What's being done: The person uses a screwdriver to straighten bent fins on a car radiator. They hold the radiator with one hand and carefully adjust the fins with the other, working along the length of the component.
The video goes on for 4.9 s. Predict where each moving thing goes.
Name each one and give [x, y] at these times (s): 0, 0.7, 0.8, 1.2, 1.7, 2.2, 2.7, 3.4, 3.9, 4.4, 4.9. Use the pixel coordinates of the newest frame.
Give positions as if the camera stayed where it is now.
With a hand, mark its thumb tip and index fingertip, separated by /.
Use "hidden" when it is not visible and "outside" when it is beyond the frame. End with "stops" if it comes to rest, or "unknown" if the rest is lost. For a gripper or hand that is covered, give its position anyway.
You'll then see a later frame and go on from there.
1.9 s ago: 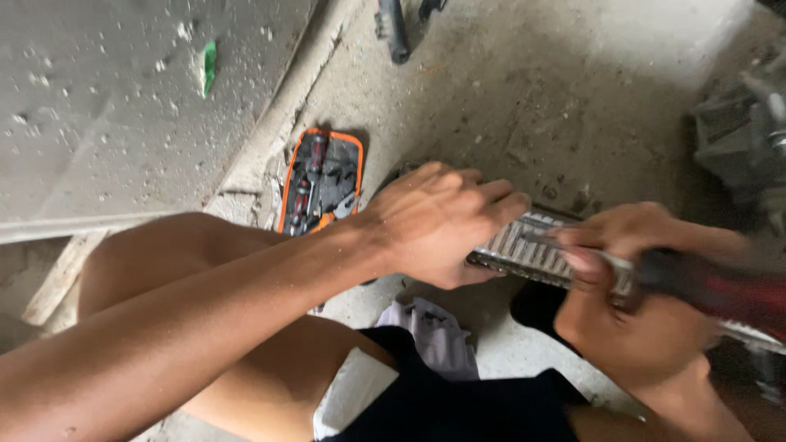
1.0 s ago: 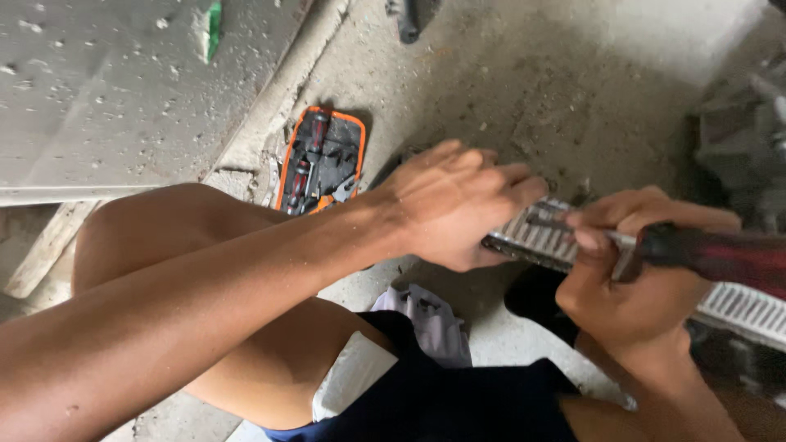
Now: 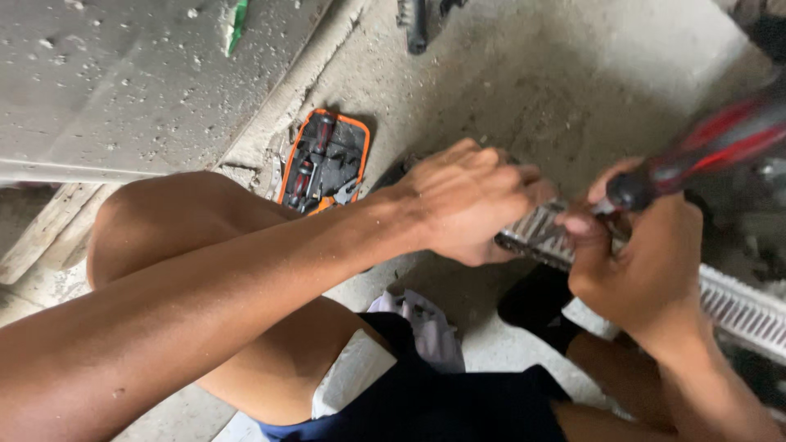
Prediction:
red and black flathead screwdriver: [651, 182] [701, 246] [694, 257] [672, 251] [674, 236] [691, 210] [714, 240] outside [750, 242] [742, 209] outside
aluminium car radiator: [602, 258] [639, 271] [638, 273] [620, 268] [622, 265] [623, 267] [628, 267] [696, 262] [681, 256] [663, 258] [677, 263]
left hand: [505, 256]/[534, 199] [535, 273]/[565, 195] [539, 268]/[564, 196] [535, 264]/[548, 195] [536, 267]/[556, 195] [535, 272]/[556, 199] [530, 268]/[559, 196] [572, 259]/[597, 186] [566, 258]/[597, 184] [556, 256]/[585, 189] [559, 258]/[590, 186]
right hand: [572, 217]/[590, 202] [581, 240]/[653, 225] [576, 239]/[648, 227] [573, 234]/[625, 222] [575, 235]/[634, 221] [577, 226]/[635, 208] [594, 236]/[641, 229] [674, 218]/[740, 205] [635, 226]/[697, 212] [632, 213]/[690, 199] [662, 235]/[718, 222]

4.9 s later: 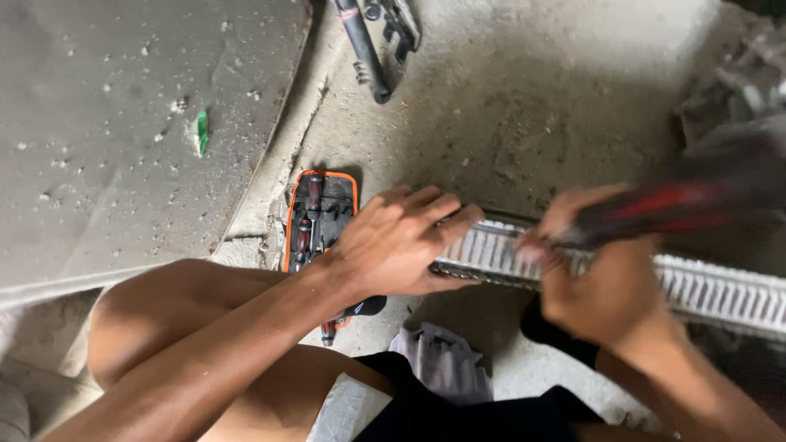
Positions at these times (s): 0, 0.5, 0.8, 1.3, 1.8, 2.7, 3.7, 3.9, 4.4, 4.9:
red and black flathead screwdriver: [626, 216] [704, 210] [711, 212] [695, 230] [601, 289] [560, 230] [591, 284] [592, 286] [605, 297] [609, 288]
aluminium car radiator: [577, 268] [631, 280] [636, 274] [625, 276] [570, 274] [538, 273] [565, 277] [564, 267] [568, 265] [567, 255]
left hand: [462, 283]/[469, 211] [491, 295]/[503, 214] [473, 210]/[438, 204] [491, 280]/[474, 197] [473, 296]/[475, 219] [449, 296]/[441, 219] [463, 298]/[460, 228] [466, 288]/[459, 220] [475, 281]/[463, 215] [480, 276]/[463, 207]
right hand: [529, 249]/[562, 230] [592, 233]/[633, 209] [596, 232]/[638, 207] [583, 247]/[629, 221] [499, 280]/[545, 260] [471, 246]/[497, 236] [495, 264]/[536, 263] [492, 269]/[534, 273] [499, 266]/[540, 276] [501, 257]/[541, 265]

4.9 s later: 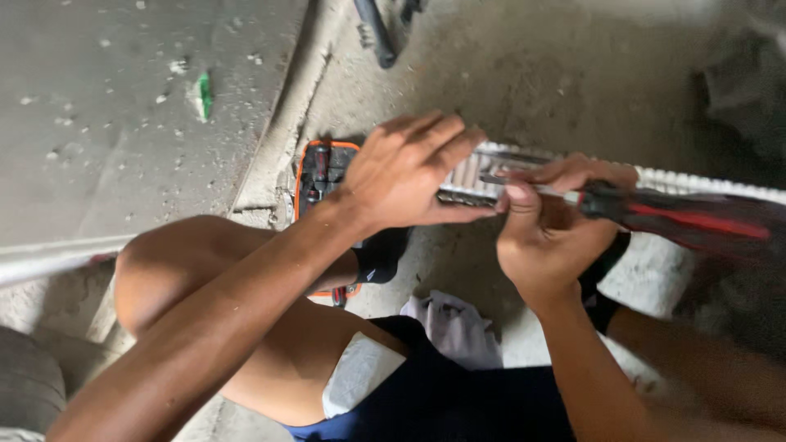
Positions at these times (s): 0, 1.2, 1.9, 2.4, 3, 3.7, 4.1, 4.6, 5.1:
red and black flathead screwdriver: [620, 205] [603, 182] [575, 180] [576, 141] [700, 125] [619, 181] [555, 165] [581, 90] [574, 68]
aluminium car radiator: [577, 187] [566, 179] [552, 187] [550, 197] [582, 183] [583, 143] [555, 147] [553, 160] [557, 159]
left hand: [487, 209]/[470, 138] [480, 204]/[470, 125] [475, 208]/[462, 138] [464, 219]/[459, 140] [472, 210]/[460, 130] [484, 187]/[481, 101] [493, 179]/[476, 103] [484, 189]/[473, 110] [485, 187]/[474, 110]
right hand: [509, 184]/[550, 187] [499, 173]/[551, 166] [488, 156]/[516, 147] [492, 158]/[524, 157] [591, 130]/[633, 117] [522, 186]/[557, 167] [473, 167]/[478, 150] [497, 132]/[528, 109] [496, 130]/[515, 98]

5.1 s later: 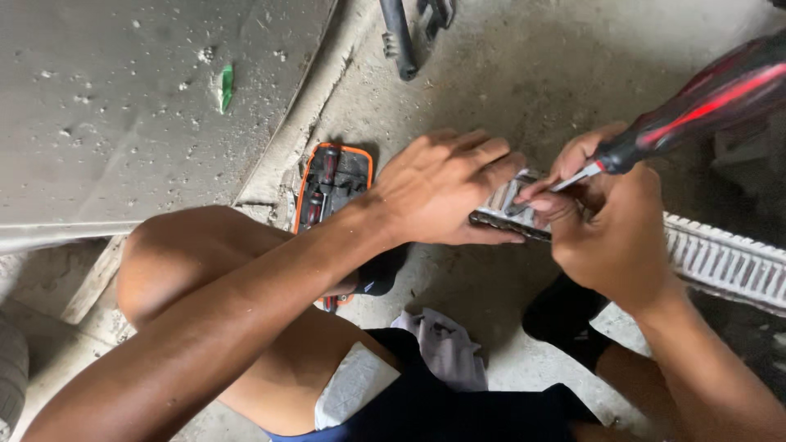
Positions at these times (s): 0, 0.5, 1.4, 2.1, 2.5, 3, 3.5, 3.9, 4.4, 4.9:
red and black flathead screwdriver: [632, 146] [661, 218] [662, 228] [657, 224] [658, 198] [733, 193] [725, 199] [655, 191] [656, 207] [651, 165]
aluminium car radiator: [596, 226] [607, 229] [607, 229] [603, 230] [603, 225] [618, 237] [611, 233] [602, 237] [607, 224] [605, 234]
left hand: [515, 240]/[515, 163] [521, 241]/[523, 164] [520, 241]/[521, 164] [523, 242]/[526, 163] [521, 241]/[524, 162] [516, 240]/[528, 159] [506, 238]/[511, 152] [504, 246]/[515, 163] [504, 234]/[510, 149] [493, 242]/[504, 161]
right hand: [538, 190]/[566, 164] [562, 206]/[591, 207] [574, 218]/[596, 212] [561, 224]/[582, 213] [552, 211]/[582, 204] [604, 200]/[615, 202] [590, 199]/[622, 192] [528, 186]/[562, 187] [530, 194]/[564, 199] [531, 165]/[555, 175]

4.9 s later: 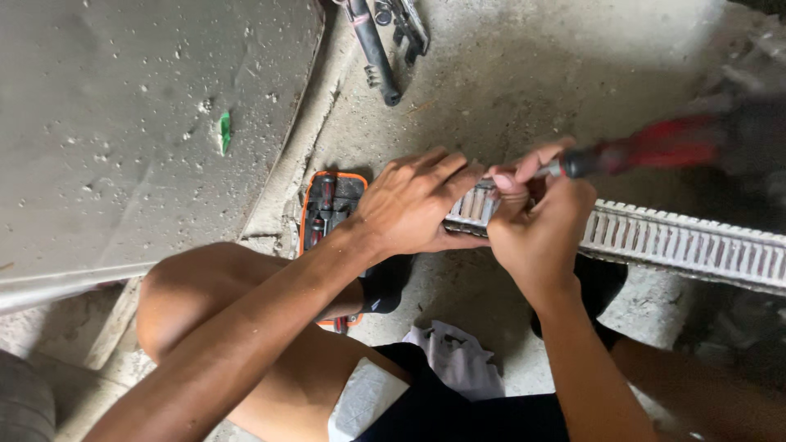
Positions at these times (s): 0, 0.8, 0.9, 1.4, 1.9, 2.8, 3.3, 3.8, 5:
red and black flathead screwdriver: [602, 158] [603, 176] [588, 174] [578, 169] [650, 136] [517, 182] [524, 176] [397, 269] [569, 419]
aluminium car radiator: [587, 226] [583, 228] [583, 225] [582, 226] [608, 250] [608, 250] [608, 250] [583, 254] [591, 270]
left hand: [479, 243]/[479, 169] [477, 246]/[473, 175] [474, 245]/[471, 172] [478, 248]/[471, 175] [509, 215]/[492, 126] [649, 136]/[565, 187] [633, 153]/[556, 201] [464, 213]/[442, 254] [621, 377]/[576, 389]
right hand: [501, 170]/[522, 176] [501, 186]/[523, 192] [497, 198]/[517, 197] [487, 206]/[507, 202] [534, 187]/[551, 175] [518, 234]/[522, 196] [479, 252]/[493, 213] [465, 273]/[508, 208] [517, 275]/[534, 239]

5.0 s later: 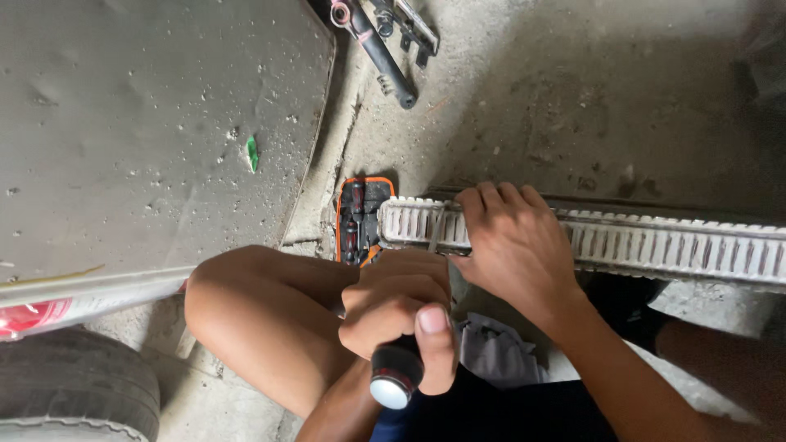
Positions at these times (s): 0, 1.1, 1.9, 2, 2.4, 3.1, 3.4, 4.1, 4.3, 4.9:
red and black flathead screwdriver: [405, 338] [428, 373] outside outside [636, 208] [477, 93] [448, 94] [590, 200] [612, 171] outside
aluminium car radiator: [583, 241] [585, 237] [610, 220] [610, 220] [610, 220] [610, 220] [610, 220] [610, 220] [610, 220] [655, 146]
left hand: [441, 299]/[430, 319] [464, 357]/[446, 374] [261, 426]/[283, 431] [292, 441]/outside [738, 231]/[731, 171] [496, 106]/[533, 73] [472, 115]/[498, 77] [552, 230]/[577, 99] [527, 219]/[569, 44] [469, 150]/[482, 81]
right hand: [464, 243]/[470, 207] [461, 248]/[482, 213] [589, 306]/[596, 254] [618, 338]/[623, 282] [767, 205]/[735, 177] [746, 123]/[711, 112] [672, 98]/[647, 75] [594, 151]/[590, 123] [601, 127]/[594, 118] outside

